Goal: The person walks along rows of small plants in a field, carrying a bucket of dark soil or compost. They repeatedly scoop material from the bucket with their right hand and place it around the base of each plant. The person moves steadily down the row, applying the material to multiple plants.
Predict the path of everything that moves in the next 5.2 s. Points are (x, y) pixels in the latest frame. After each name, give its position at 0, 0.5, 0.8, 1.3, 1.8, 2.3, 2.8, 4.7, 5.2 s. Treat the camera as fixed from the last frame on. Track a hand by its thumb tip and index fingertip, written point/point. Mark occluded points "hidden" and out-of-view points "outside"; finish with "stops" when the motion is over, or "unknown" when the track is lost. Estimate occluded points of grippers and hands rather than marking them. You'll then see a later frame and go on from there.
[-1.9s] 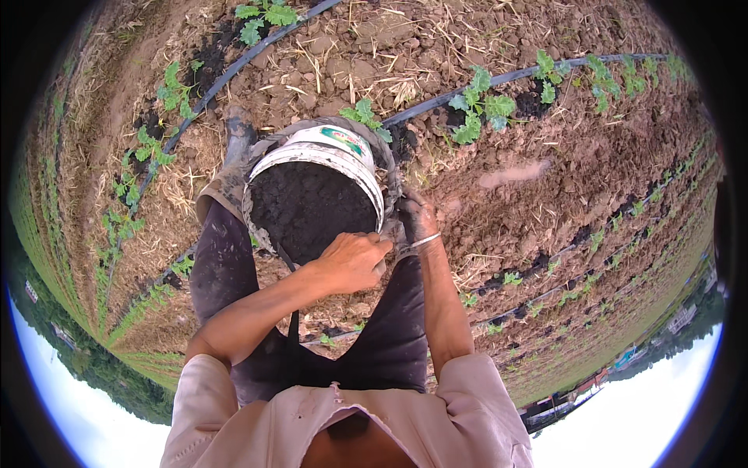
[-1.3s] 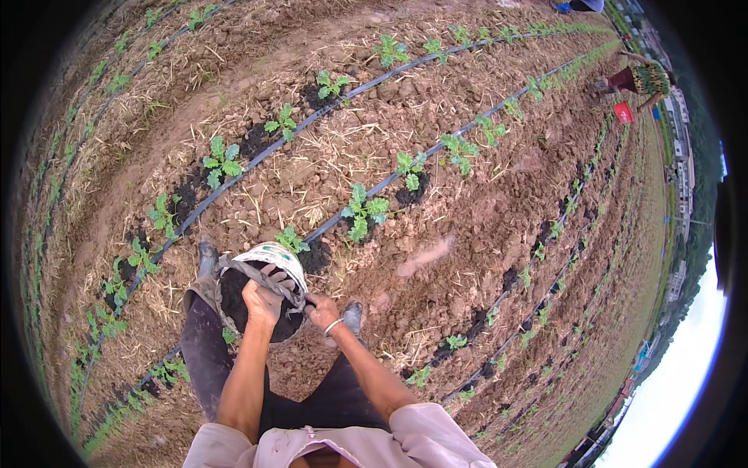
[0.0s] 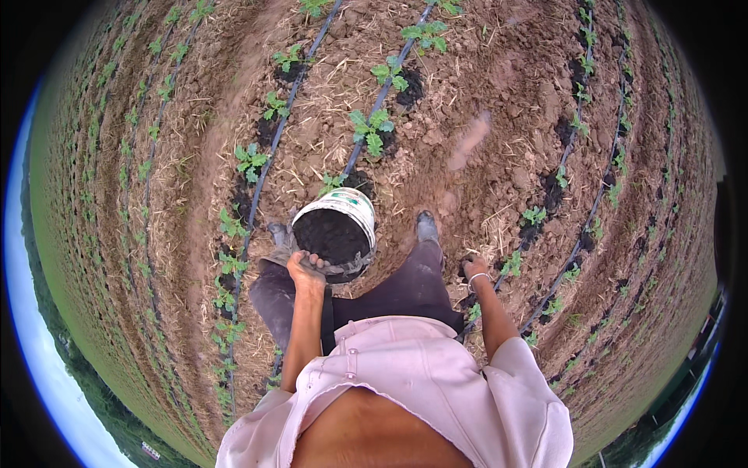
white bucket of compost: (333, 235) (404, 224) (476, 220) (531, 248) (529, 219) (486, 137) (424, 130) (500, 42) outside
left hand: (300, 253)/(303, 256) (383, 230)/(384, 232) (462, 233)/(458, 233) (541, 277)/(532, 271) (550, 251)/(540, 245) (510, 159)/(500, 158) (434, 140)/(433, 145) (472, 35)/(474, 41) outside
right hand: (462, 263)/(462, 259) (491, 281)/(490, 278) (488, 256)/(492, 252) (514, 271)/(522, 265) (524, 253)/(528, 247) (509, 175)/(512, 167) (544, 185)/(542, 183) (601, 105)/(600, 107) (599, 65)/(595, 65)

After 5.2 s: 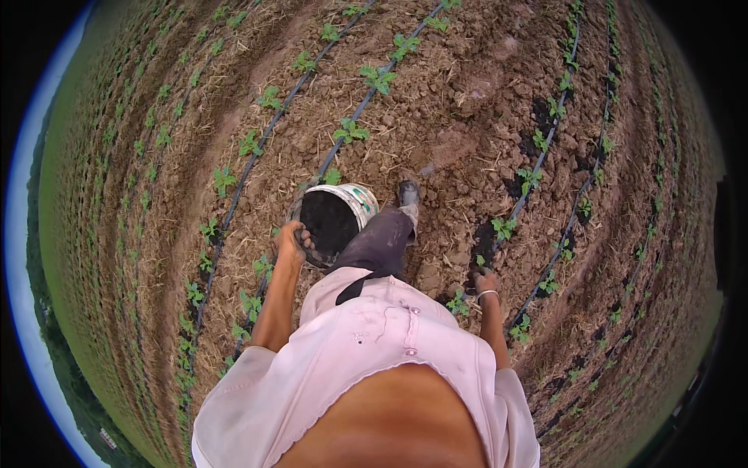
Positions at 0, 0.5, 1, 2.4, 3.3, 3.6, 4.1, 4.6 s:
white bucket of compost: (334, 222) (358, 176) (390, 134) (430, 46) stops
left hand: (308, 219)/(310, 223) (351, 164)/(349, 168) (391, 114)/(391, 118) (424, 28)/(420, 31) outside outside outside outside/(456, 4)
right hand: (484, 275)/(482, 271) (529, 197)/(527, 194) (537, 186)/(532, 185) (495, 18)/(492, 20) outside outside stops

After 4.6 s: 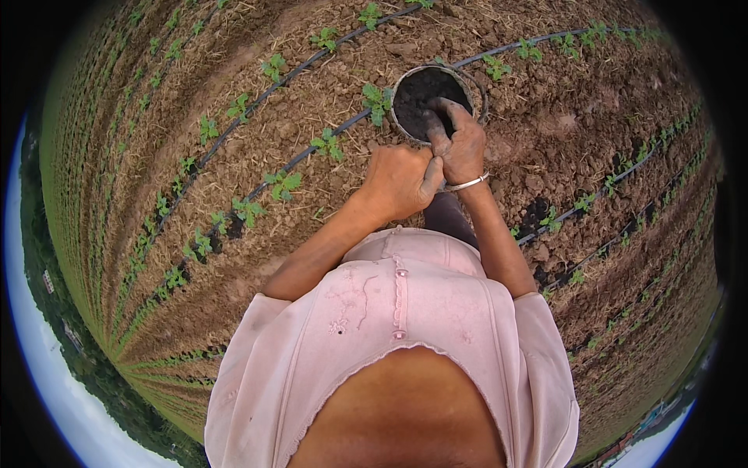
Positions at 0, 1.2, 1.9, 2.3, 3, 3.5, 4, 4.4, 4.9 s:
left hand: (443, 166)/(419, 172) (404, 172)/(388, 182) (384, 178)/(367, 191) (409, 185)/(384, 190) (411, 186)/(385, 187) (416, 197)/(387, 196) (420, 206)/(391, 204) (395, 192)/(376, 198) (363, 194)/(353, 191)
right hand: (431, 118)/(436, 103) (395, 146)/(403, 129) (374, 153)/(380, 141) (400, 153)/(412, 146) (402, 154)/(417, 142) (410, 162)/(425, 155) (412, 167)/(428, 151) (420, 165)/(436, 148) (394, 167)/(407, 156)

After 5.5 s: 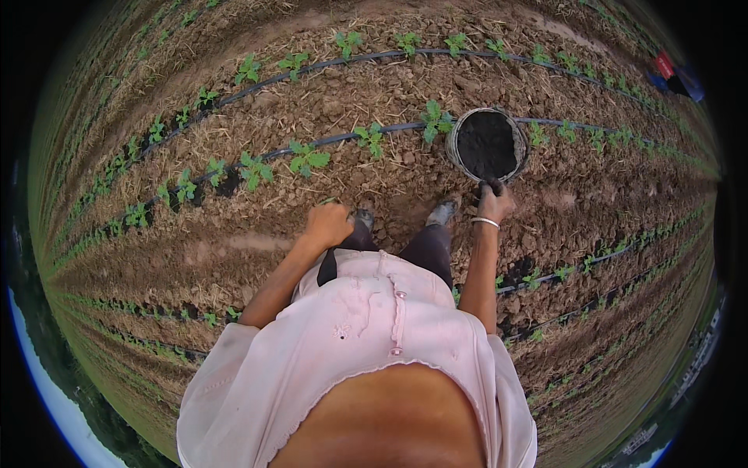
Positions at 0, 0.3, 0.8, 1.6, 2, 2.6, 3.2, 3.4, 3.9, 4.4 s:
handful of dark compost: hidden hidden hidden (495, 142) (426, 165) (419, 135) stops
handful of dark compost: hidden hidden hidden hidden hidden hidden hidden hidden (492, 135) (401, 170)
left hand: (349, 221)/(341, 218) (380, 215)/(373, 213) (402, 255)/(401, 258) (372, 262)/(362, 252) (370, 263)/(360, 255) (370, 258)/(361, 254) (372, 253)/(364, 251) (373, 251)/(365, 250) (374, 252)/(365, 250) (366, 251)/(359, 249)
right hand: (484, 184)/(488, 178) (480, 173)/(487, 166) (462, 151)/(478, 139) (487, 144)/(499, 140) (424, 163)/(427, 154) (430, 149)/(429, 144) (471, 154)/(475, 137) (471, 153)/(481, 133) (482, 140)/(495, 128) (396, 170)/(397, 160)

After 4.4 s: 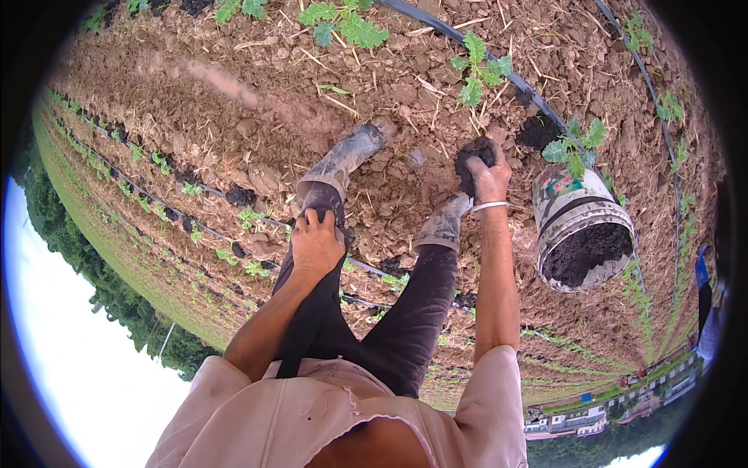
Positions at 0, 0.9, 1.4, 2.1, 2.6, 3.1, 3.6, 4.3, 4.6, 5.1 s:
handful of dark compost: (473, 161) (461, 71) stops
handful of dark compost: hidden hidden hidden (590, 245) (471, 153) (340, 17) (357, 23) stops
left hand: (334, 231)/(326, 220) (329, 229)/(322, 212) (339, 224)/(331, 213) (348, 230)/(337, 218) (335, 227)/(326, 215) (321, 232)/(313, 216) (322, 227)/(314, 217) (338, 230)/(328, 220) (346, 236)/(333, 225) (351, 232)/(337, 221)
right hand: (468, 156)/(481, 137) (508, 150)/(518, 139) (552, 246)/(579, 233) (577, 238)/(595, 238) (465, 146)/(477, 126) (341, 34)/outside (447, 109)/(454, 96) (570, 223)/(597, 216) (584, 212)/(592, 222) (572, 218)/(588, 217)

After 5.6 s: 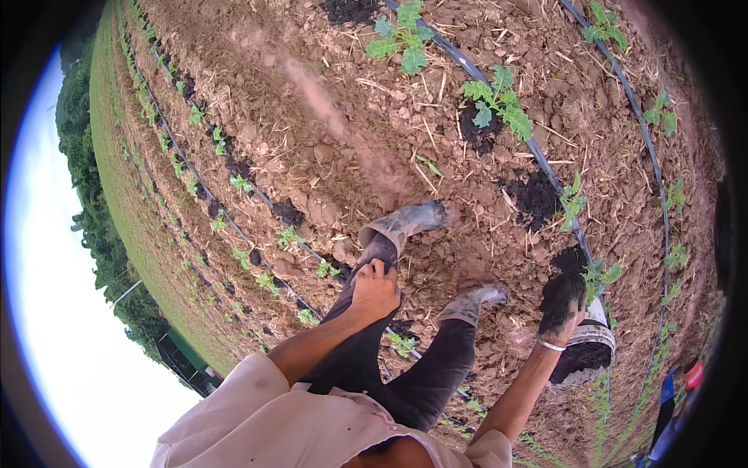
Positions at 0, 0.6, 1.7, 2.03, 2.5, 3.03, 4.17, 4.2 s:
handful of dark compost: (562, 298) (439, 55) (430, 61) stops
handful of dark compost: hidden hidden hidden hidden hidden hidden (618, 354) (627, 339)
left hand: (395, 288)/(388, 273) (382, 288)/(379, 273) (418, 301)/(418, 283) (464, 364)/(470, 348) (520, 402)/(530, 385) (558, 357)/(563, 345) (609, 339)/(608, 329) (610, 339)/(608, 329)
right hand: (570, 291)/(576, 275) (433, 61)/(456, 56) (574, 345)/(586, 343) (569, 347)/(579, 343) (560, 356)/(567, 350) (587, 341)/(600, 346) (620, 345)/(626, 342) (628, 334)/(635, 330)

